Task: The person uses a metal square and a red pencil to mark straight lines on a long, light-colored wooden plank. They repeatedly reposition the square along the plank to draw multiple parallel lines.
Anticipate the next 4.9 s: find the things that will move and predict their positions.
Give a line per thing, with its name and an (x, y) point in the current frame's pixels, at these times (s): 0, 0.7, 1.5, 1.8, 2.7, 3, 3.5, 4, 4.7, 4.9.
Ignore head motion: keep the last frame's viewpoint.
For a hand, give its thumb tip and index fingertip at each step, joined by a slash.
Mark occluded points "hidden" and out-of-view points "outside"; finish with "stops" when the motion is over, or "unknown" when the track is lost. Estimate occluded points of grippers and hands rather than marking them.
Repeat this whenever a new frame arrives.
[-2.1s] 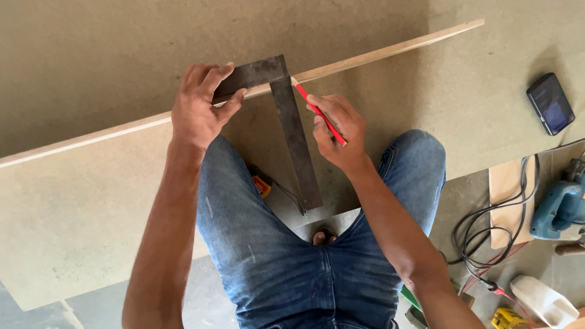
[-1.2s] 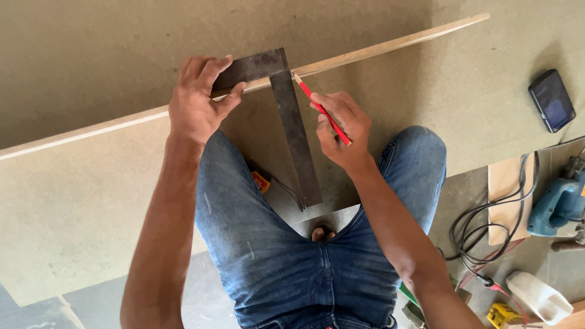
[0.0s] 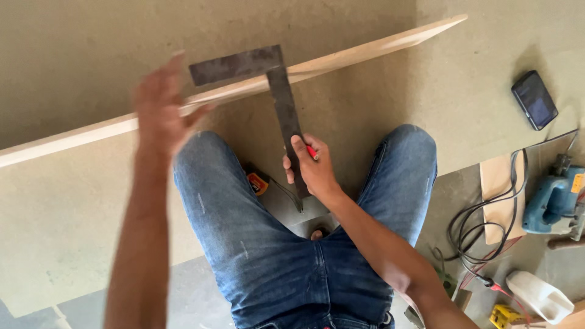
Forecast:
dark metal try square: (283, 99) (338, 80) (318, 92) (293, 98) stops
red pencil: (310, 150) (347, 146) (344, 148) (323, 152) (324, 108) (321, 104) (323, 103) (322, 102) (326, 103) (321, 99)
long light wooden plank: (247, 88) (281, 74) (290, 89) (307, 66) stops
left hand: (210, 113)/(181, 62) (245, 86)/(239, 77) (228, 106)/(213, 109) (246, 99)/(222, 51) (247, 86)/(235, 59) stops
right hand: (295, 137)/(289, 150) (334, 128)/(327, 137) (327, 135)/(320, 145) (308, 142)/(301, 151) (325, 113)/(321, 97) (321, 110)/(318, 94) (325, 110)/(321, 94) (323, 108)/(319, 92) (328, 109)/(322, 95) (323, 106)/(318, 92)

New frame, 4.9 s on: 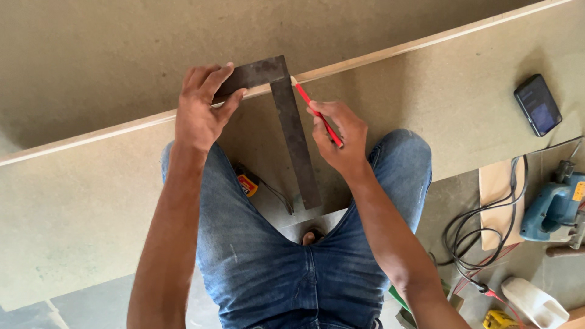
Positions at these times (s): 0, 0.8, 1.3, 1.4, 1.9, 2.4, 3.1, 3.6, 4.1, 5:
dark metal try square: (287, 107) (286, 108) (285, 106) (284, 107) (309, 93) (297, 104) stops
red pencil: (317, 111) (318, 111) (335, 126) (322, 152) (337, 150) (326, 147) (326, 116) (327, 113) (326, 113) (332, 119)
left hand: (243, 94)/(231, 67) (242, 95)/(229, 66) (241, 94)/(227, 68) (243, 93)/(225, 68) (260, 112)/(204, 46) (259, 96)/(240, 66) (259, 91)/(234, 72) stops
right hand: (319, 118)/(314, 104) (320, 116)/(315, 101) (326, 134)/(325, 115) (308, 142)/(303, 136) (321, 134)/(313, 147) (321, 137)/(316, 132) (324, 117)/(322, 102) (326, 114)/(323, 99) (325, 116)/(321, 101) (331, 118)/(325, 105)

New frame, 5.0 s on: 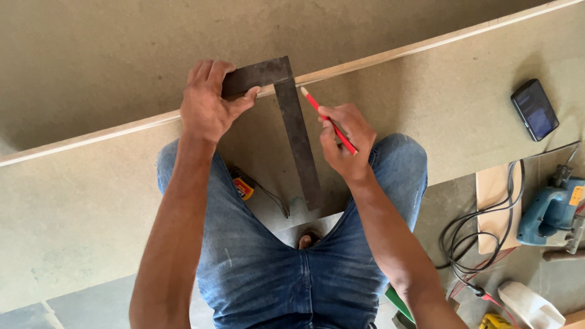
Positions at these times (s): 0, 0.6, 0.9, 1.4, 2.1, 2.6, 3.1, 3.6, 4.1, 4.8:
dark metal try square: (291, 108) (291, 108) (291, 109) (287, 106) (319, 90) (341, 86) (314, 107) (291, 118) (284, 113) (285, 107)
red pencil: (329, 121) (324, 118) (325, 115) (339, 126) (333, 151) (351, 156) (338, 163) (320, 168) (330, 139) (322, 115)
long light wooden plank: (303, 80) (303, 80) (303, 80) (303, 80) (279, 93) (297, 84) (337, 90) (327, 74) stops
left hand: (257, 92)/(230, 71) (258, 93)/(230, 71) (257, 93)/(230, 72) (255, 87)/(226, 72) (144, 140)/(121, 136) (276, 92)/(260, 81) (199, 121)/(180, 120) (249, 111)/(224, 63) (242, 100)/(230, 72) (245, 93)/(234, 65)
right hand: (328, 119)/(322, 106) (323, 119)/(318, 107) (324, 116)/(320, 104) (340, 126)/(334, 112) (322, 139)/(312, 144) (336, 137)/(328, 144) (322, 150)/(316, 160) (304, 158)/(299, 166) (323, 142)/(321, 122) (320, 117)/(316, 102)

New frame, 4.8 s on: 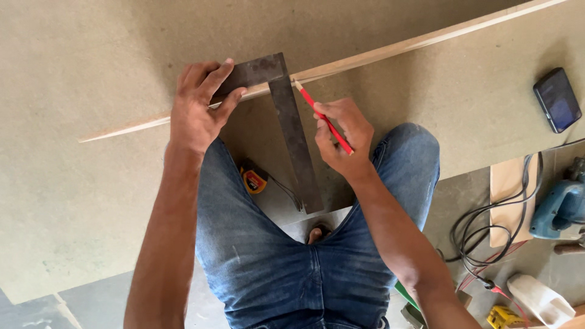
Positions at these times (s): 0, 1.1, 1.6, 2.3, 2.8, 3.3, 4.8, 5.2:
red pencil: (324, 117) (322, 118) (321, 121) (329, 118) (326, 117) (321, 115) (340, 126) (317, 171)
left hand: (244, 92)/(232, 63) (243, 93)/(230, 65) (242, 93)/(230, 65) (243, 95)/(233, 65) (244, 98)/(235, 67) (243, 97)/(234, 68) (243, 96)/(228, 70) (209, 83)/(193, 59)
right hand: (323, 118)/(318, 104) (321, 120)/(315, 106) (320, 122)/(313, 108) (331, 121)/(325, 107) (326, 120)/(321, 104) (320, 118)/(315, 103) (327, 133)/(325, 119) (307, 155)/(297, 163)

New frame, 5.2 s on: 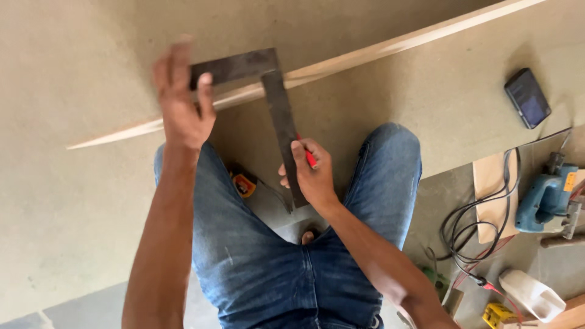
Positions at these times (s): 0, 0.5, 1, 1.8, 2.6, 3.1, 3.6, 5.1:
dark metal try square: (278, 100) (477, 106) (356, 82) (274, 83) (276, 74) (276, 75) (346, 63) (397, 121)
red pencil: (308, 154) (475, 187) (375, 149) (314, 97) (305, 87) (325, 97) (371, 146) (443, 49)
long light wooden plank: (315, 71) (299, 80) (305, 77) (306, 36) (306, 36) (306, 36) (299, 76) (321, 26)
left hand: (203, 71)/(188, 49) (244, 106)/(225, 87) (240, 100)/(205, 53) (228, 77)/(220, 50) (228, 73)/(221, 45) (227, 74)/(219, 47) (235, 93)/(206, 75) (258, 101)/(223, 29)
right hand: (297, 138)/(289, 148) (462, 156)/(448, 164) (361, 131)/(355, 138) (313, 105)/(311, 81) (307, 96)/(299, 75) (316, 109)/(314, 91) (353, 122)/(346, 129) (395, 63)/(433, 47)

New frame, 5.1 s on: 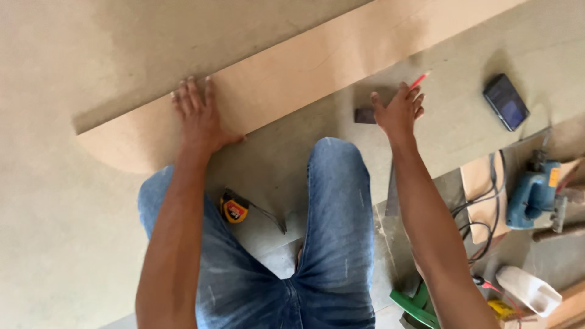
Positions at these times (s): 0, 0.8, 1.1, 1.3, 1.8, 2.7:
red pencil: (414, 85) (375, 107) stops
long light wooden plank: (297, 73) outside outside outside (202, 50) (207, 69)
left hand: (242, 142)/(205, 79) (70, 76)/outside outside (214, 8)/outside (51, 140)/(23, 84) (186, 141)/(182, 119)
right hand: (372, 96)/(406, 80) outside outside outside (296, 29)/(293, 28) (241, 147)/(237, 131)

